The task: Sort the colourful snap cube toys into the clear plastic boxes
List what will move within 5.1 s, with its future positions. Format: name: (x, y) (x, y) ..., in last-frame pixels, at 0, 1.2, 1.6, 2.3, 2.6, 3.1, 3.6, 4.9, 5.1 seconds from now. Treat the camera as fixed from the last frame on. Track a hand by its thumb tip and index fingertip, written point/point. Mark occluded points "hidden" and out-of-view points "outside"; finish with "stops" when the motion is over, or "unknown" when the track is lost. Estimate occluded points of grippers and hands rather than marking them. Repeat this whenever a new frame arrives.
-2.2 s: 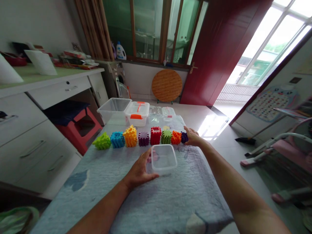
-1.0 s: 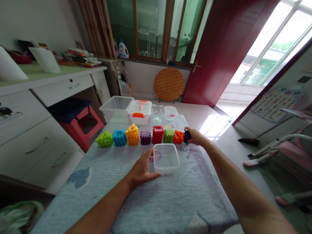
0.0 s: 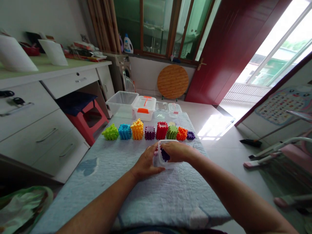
dark purple snap tile stack: (191, 136) (191, 136) (191, 136) (189, 135) (189, 135) (175, 147) (165, 154) (167, 155) (168, 154)
right hand: (167, 160)/(161, 152) (167, 156)/(165, 160) (167, 151)/(164, 156) (191, 140)/(186, 130) (191, 141)/(188, 136) (178, 154)/(172, 146) (168, 159)/(164, 153) (180, 163)/(177, 137) (177, 167)/(175, 138)

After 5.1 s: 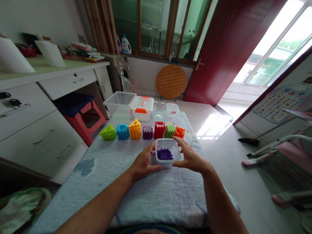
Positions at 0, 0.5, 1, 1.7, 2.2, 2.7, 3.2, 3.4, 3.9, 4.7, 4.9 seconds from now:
small clear square tub: (167, 153) (168, 152) (174, 146) (190, 119) (187, 122) stops
dark purple snap tile stack: (165, 157) (166, 155) (172, 150) (188, 123) (185, 126) stops
dark purple snap tile stack: (165, 153) (165, 153) (173, 147) (188, 121) (185, 124) stops
clear box with pink latches: (172, 111) (172, 111) (172, 111) (172, 111) (172, 111) (172, 111) (172, 111) (172, 111) (170, 111) (183, 121) (163, 149)
clear lid with handle: (172, 107) (172, 107) (172, 107) (172, 107) (172, 107) (172, 107) (172, 107) (172, 107) (170, 106) (188, 114) (166, 143)
left hand: (163, 168)/(159, 141) (162, 166)/(158, 142) (154, 152)/(152, 139) (146, 149)/(146, 143) (145, 149)/(146, 144) (145, 149)/(146, 143) (145, 149)/(147, 143) (145, 149)/(147, 144) (145, 149)/(147, 144) (152, 150)/(150, 140) (148, 154)/(149, 137)
right hand: (173, 166)/(172, 138) (173, 162)/(172, 147) (184, 154)/(183, 156) (196, 122)/(194, 123) (193, 124)/(191, 126) (195, 121)/(192, 118) (171, 109)/(171, 109) (169, 109)/(170, 109) (171, 109)/(171, 109) (200, 125)/(195, 114) (179, 159)/(172, 145)

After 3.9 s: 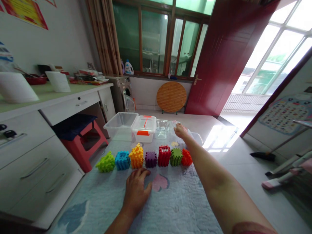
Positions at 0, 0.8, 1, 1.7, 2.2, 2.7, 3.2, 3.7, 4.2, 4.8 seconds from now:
clear box with pink latches: (174, 130) (193, 150) (172, 189) (163, 201) (163, 203) (164, 204) (164, 206) (158, 206) (154, 207) (162, 204)
clear lid with handle: (174, 124) (197, 141) (174, 179) (163, 189) (162, 192) (163, 192) (164, 194) (160, 197) (192, 181) (194, 199)
left hand: (148, 182)/(151, 174) (157, 186)/(154, 171) (154, 197)/(153, 168) (153, 185)/(151, 178) (149, 198)/(151, 182) (145, 202)/(152, 185) (144, 206)/(152, 189) (145, 189)/(147, 179) (145, 182)/(145, 181) (151, 186)/(151, 176)
right hand: (175, 128)/(175, 127) (216, 159)/(208, 143) (195, 206)/(184, 186) (179, 188)/(179, 186) (179, 186)/(177, 184) (182, 187)/(178, 182) (184, 188)/(181, 185) (172, 199)/(169, 201) (205, 188)/(206, 191) (199, 201)/(203, 209)

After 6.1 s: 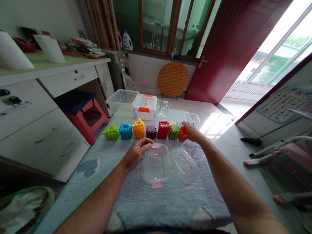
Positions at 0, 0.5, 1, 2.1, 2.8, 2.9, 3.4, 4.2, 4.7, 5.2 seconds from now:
orange snap tile stack: (183, 131) (183, 134) (152, 164) (153, 173) stops
orange snap tile stack: (182, 138) (182, 138) (182, 138) hidden (181, 135) (181, 135) (186, 136) (151, 158) stops
right hand: (183, 136)/(181, 125) (183, 141)/(179, 134) (156, 170)/(152, 163) (173, 137)/(167, 139) (181, 140)/(179, 132) (181, 140)/(179, 133) (188, 142)/(185, 136) (154, 155)/(150, 149) (156, 158)/(153, 154) (156, 159)/(156, 160)

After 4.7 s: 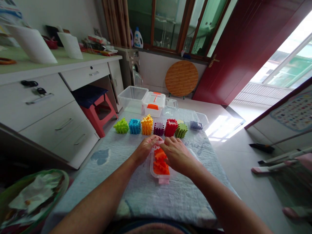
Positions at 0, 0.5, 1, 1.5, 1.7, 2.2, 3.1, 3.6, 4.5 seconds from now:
clear box with pink latches: (162, 165) (162, 165) (162, 165) (162, 165) (164, 162) (165, 162) (173, 156) (171, 157) (175, 157)
clear lid with handle: (194, 157) (194, 157) (194, 157) (194, 157) (194, 157) (194, 165) (184, 152) (174, 153) (177, 153)
orange snap tile stack: (161, 168) (161, 168) (161, 168) (161, 168) (161, 169) (162, 169) (176, 160) (175, 160) (179, 160)
orange snap tile stack: (160, 155) (160, 154) (159, 154) (161, 155) (160, 155) (161, 155) (168, 152) stops
left hand: (159, 138)/(163, 141) (160, 140)/(162, 141) (161, 140)/(162, 142) (160, 142)/(162, 141) (158, 143)/(159, 140) (160, 137)/(161, 140) (162, 146)/(163, 142) (161, 143)/(161, 144) (165, 145)/(163, 143)
right hand: (164, 153)/(161, 150) (164, 155)/(164, 156) (165, 154)/(166, 157) (183, 150)/(182, 147) (194, 154)/(194, 152) (194, 163)/(196, 167) (191, 151)/(188, 151) (179, 150)/(176, 151) (189, 156)/(189, 152)

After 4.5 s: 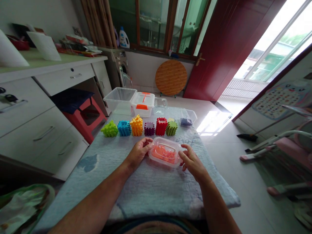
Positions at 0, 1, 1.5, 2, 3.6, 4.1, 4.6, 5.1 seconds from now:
clear box with pink latches: (165, 155) (164, 155) (164, 155) (166, 155) (193, 121) stops
clear lid with handle: (165, 150) (164, 150) (164, 150) (167, 150) (194, 121) stops
orange snap tile stack: (170, 157) (169, 157) (169, 156) (170, 157) (192, 136) hidden hidden hidden
orange snap tile stack: (158, 151) (158, 153) (158, 152) (161, 152) (189, 130) hidden hidden hidden
transparent clamshell container: (161, 106) (161, 106) (161, 106) (161, 106) (161, 106) (161, 106) (161, 106) (171, 97)
left hand: (154, 144)/(153, 142) (155, 148)/(155, 138) (151, 144)/(151, 136) (147, 139)/(149, 136) (146, 138)/(145, 136) stops
right hand: (179, 151)/(179, 147) (178, 152)/(181, 138) (175, 151)/(180, 139) (174, 146)/(173, 150) (189, 115)/(186, 113) (168, 106)/(168, 107) unknown

